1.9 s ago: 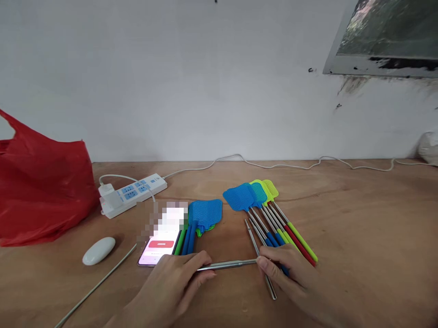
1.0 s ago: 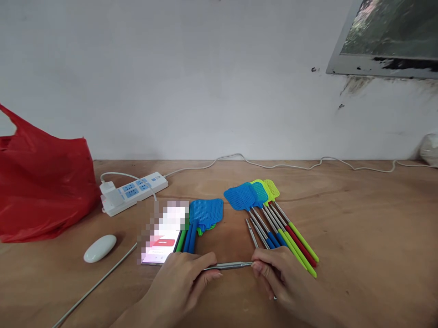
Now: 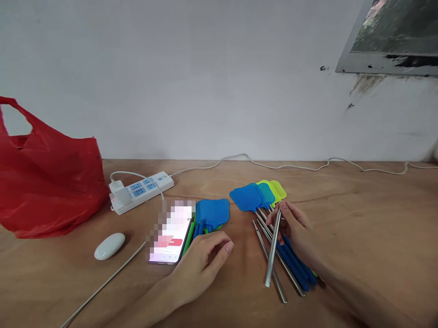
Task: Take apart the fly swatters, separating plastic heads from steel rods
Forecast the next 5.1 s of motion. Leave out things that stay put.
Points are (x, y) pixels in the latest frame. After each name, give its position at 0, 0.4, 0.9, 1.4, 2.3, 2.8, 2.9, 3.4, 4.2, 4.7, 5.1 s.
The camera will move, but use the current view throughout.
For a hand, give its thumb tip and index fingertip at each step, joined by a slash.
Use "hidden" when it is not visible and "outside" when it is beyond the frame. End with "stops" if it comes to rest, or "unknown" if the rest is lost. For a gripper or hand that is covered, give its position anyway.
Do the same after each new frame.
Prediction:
telescopic steel rod: (273, 246) (267, 256) (273, 259) (274, 259) (277, 261) stops
blue plastic swatter head: (244, 199) (244, 199) (244, 199) (244, 199) (244, 199) (244, 199) (244, 199) (244, 199) (244, 199) (239, 188) (245, 187)
blue handle grip: (294, 269) (294, 269) (294, 269) (294, 269) (294, 269) (294, 269) (294, 269) (294, 269) (294, 269) (300, 272) (304, 274)
left hand: (231, 244)/(230, 260) (233, 249)/(227, 267) (232, 253)/(230, 265) (234, 256)/(230, 267) (234, 262)/(229, 271) stops
right hand: (278, 203)/(275, 214) (255, 226)/(251, 214) (258, 234)/(251, 221) (261, 237)/(250, 220) (258, 234)/(251, 222) (257, 232)/(252, 222) (258, 230)/(254, 220) (270, 226)/(270, 228) (269, 230)/(273, 234) (254, 240)/(257, 221) (264, 234)/(263, 222)

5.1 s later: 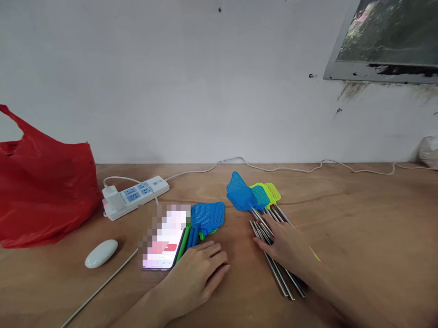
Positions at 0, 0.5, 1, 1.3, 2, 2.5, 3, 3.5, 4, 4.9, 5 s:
telescopic steel rod: (264, 224) (266, 224) (271, 215) (275, 227) (258, 233) (280, 228) (278, 245) (284, 248) (295, 258) (267, 246) (264, 245)
blue plastic swatter head: (240, 190) (240, 190) (247, 175) (245, 180) (295, 196) (306, 180) (273, 177) (257, 181) (240, 202) (224, 224) (219, 222)
blue handle grip: (295, 276) (298, 277) (302, 271) (306, 271) (234, 260) (226, 261) (204, 245) (201, 242) (198, 260) stops
left hand: (228, 265)/(223, 275) (227, 264)/(224, 276) (227, 265)/(222, 276) (227, 265)/(222, 276) (233, 271)/(220, 281) (226, 267)/(229, 264) (205, 243)/(194, 260) (208, 242)/(196, 261) (213, 239)/(196, 260) (208, 226)/(201, 248) (201, 220)/(195, 240)
right hand: (259, 236)/(258, 224) (260, 238)/(258, 225) (264, 214)/(257, 221) (265, 211)/(264, 228) (257, 226)/(251, 233) (283, 202)/(282, 216) (266, 213)/(272, 232) (267, 211)/(259, 219) (262, 221)/(265, 240) (251, 241)/(275, 252) (252, 240)/(276, 251)

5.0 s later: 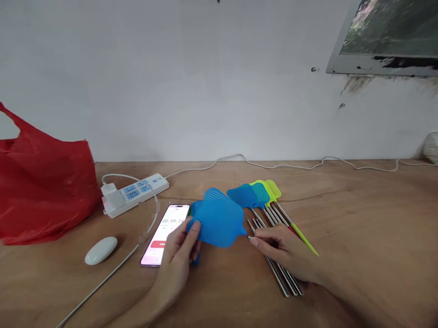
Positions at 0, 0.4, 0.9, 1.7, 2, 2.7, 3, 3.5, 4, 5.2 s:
telescopic steel rod: (264, 242) (274, 235) (287, 250) (296, 260) (296, 256) (292, 254) (294, 259) (247, 236) (238, 241) (229, 263)
blue plastic swatter head: (218, 220) (212, 213) (230, 246) (238, 234) (212, 213) (210, 211) (209, 211) (217, 209) stops
left hand: (199, 218)/(194, 237) (202, 214)/(196, 217) (219, 227)/(215, 231) (223, 254)/(234, 246) (209, 228)/(215, 219) (208, 232)/(210, 216) (212, 235)/(217, 223) (216, 238)/(221, 239) (223, 252)/(221, 258) (214, 267)/(197, 291)
right hand: (251, 237)/(276, 248) (255, 226)/(272, 241) (250, 237)/(254, 245) (253, 228)/(255, 236) (256, 224)/(251, 236) (263, 216)/(260, 235) (261, 216)/(263, 236) (262, 216)/(259, 226) (251, 230)/(257, 238) (262, 247)/(278, 271)

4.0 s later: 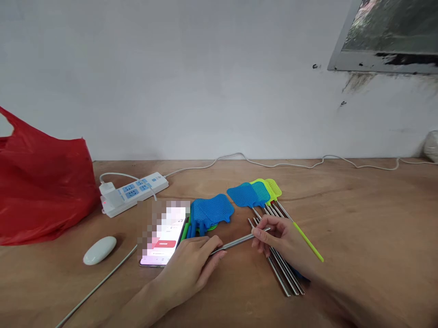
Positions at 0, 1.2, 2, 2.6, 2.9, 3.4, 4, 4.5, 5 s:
telescopic steel rod: (239, 241) (230, 263) (223, 278) (222, 270) (227, 278) (228, 280) (229, 277) (225, 279) (214, 267)
left hand: (223, 252)/(221, 258) (214, 267)/(197, 291) (236, 278)/(229, 295) (222, 270)/(214, 286) (230, 277)/(221, 291) (228, 281)/(219, 295) (230, 280)/(217, 290) (217, 279)/(208, 295) (196, 271)/(193, 284)
right hand: (251, 230)/(257, 237) (262, 247)/(279, 271) (256, 269)/(265, 288) (267, 265)/(263, 274) (260, 278)/(255, 285) (252, 282)/(256, 294) (252, 279)/(256, 287) (262, 278)/(264, 290) (279, 256)/(279, 260)

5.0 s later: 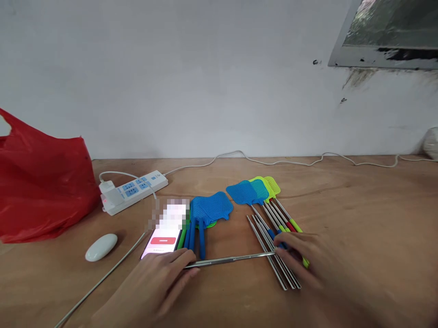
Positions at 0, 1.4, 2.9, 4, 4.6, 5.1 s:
telescopic steel rod: (212, 262) (232, 268) (254, 240) (264, 250) stops
left hand: (195, 266)/(193, 279) (219, 272)/(208, 285) (222, 233)/(223, 243) (215, 238)/(213, 251) stops
right hand: (275, 252)/(275, 256) (267, 213)/(265, 243) (257, 201)/(255, 212) (250, 227)/(243, 218) (265, 211)/(267, 215) (266, 223)/(266, 226)

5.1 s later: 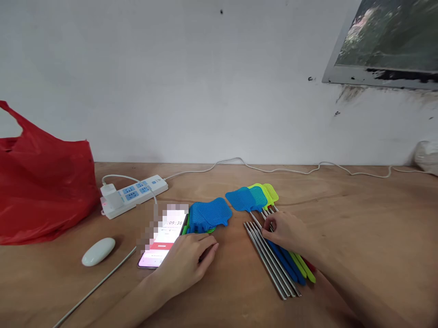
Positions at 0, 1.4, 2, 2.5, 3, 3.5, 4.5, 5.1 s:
telescopic steel rod: (266, 259) (258, 263) (244, 269) (242, 267) (242, 267) (240, 268) (241, 240) (240, 240)
telescopic steel rod: (270, 258) (262, 264) (249, 270) (246, 267) (245, 268) (245, 268) (244, 240) (243, 240)
telescopic steel rod: (275, 258) (267, 264) (253, 270) (251, 268) (250, 268) (249, 268) (248, 240) (247, 240)
telescopic steel rod: (263, 260) (244, 270) (240, 270) (237, 267) (237, 268) (237, 268) (238, 240) (236, 240)
blue fly swatter: (261, 227) (271, 229) (272, 228) (268, 228) (274, 224) (276, 222) (280, 221) (275, 219)
left hand: (214, 245)/(213, 258) (223, 260)/(224, 266) (232, 281)/(244, 255) (233, 277)/(237, 249) outside/(241, 251) outside/(240, 253) (264, 283)/(244, 237) (240, 273)/(233, 264)
right hand: (266, 231)/(266, 234) (262, 235)/(261, 235) (254, 242)/(261, 235) (249, 236)/(261, 234) (254, 227)/(266, 230) (256, 219)/(266, 226) (256, 218)/(264, 223) (255, 218)/(261, 223)

